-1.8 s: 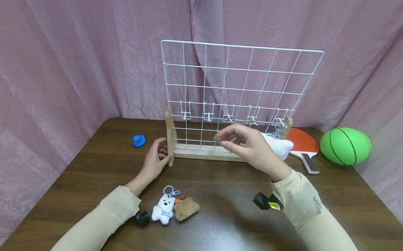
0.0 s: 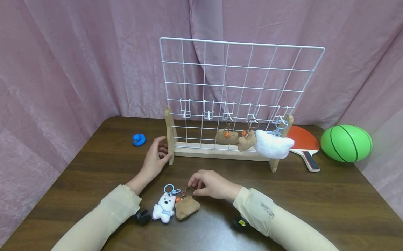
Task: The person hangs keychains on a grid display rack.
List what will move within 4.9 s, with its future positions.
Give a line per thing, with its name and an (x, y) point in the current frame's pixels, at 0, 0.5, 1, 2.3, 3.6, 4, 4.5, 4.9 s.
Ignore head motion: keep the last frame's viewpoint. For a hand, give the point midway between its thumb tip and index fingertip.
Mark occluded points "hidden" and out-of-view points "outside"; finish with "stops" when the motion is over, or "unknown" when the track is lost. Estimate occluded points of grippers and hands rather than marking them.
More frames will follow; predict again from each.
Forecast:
brown capybara plush keychain: (187, 207) (187, 207) (187, 207) (187, 207) (202, 191) (203, 174) (210, 164) (211, 150)
right hand: (190, 190) (189, 191) (190, 192) (194, 188) (202, 168) (204, 155) (207, 140) (209, 126)

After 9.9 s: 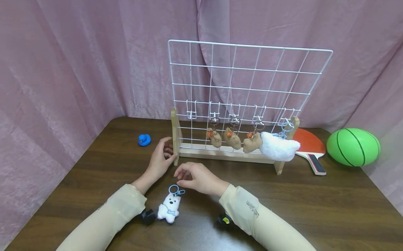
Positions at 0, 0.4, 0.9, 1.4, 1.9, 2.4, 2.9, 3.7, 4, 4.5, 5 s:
white dog plush keychain: (169, 208) (169, 208) (169, 208) (169, 208) (168, 208) (168, 209) (168, 209) (171, 199) (176, 187) (179, 181) (184, 166)
right hand: (176, 179) (172, 185) (171, 187) (171, 189) (172, 189) (172, 187) (173, 184) (174, 177) (176, 173) (180, 165) (184, 148)

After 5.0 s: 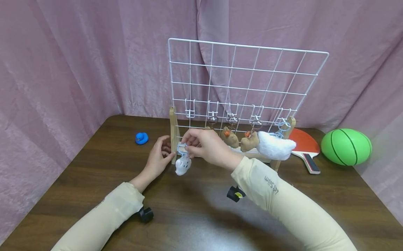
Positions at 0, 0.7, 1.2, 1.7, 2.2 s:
white dog plush keychain: (183, 165) (187, 147) (189, 137) (189, 135) hidden
right hand: (183, 146) (187, 125) (189, 116) (189, 115) unknown

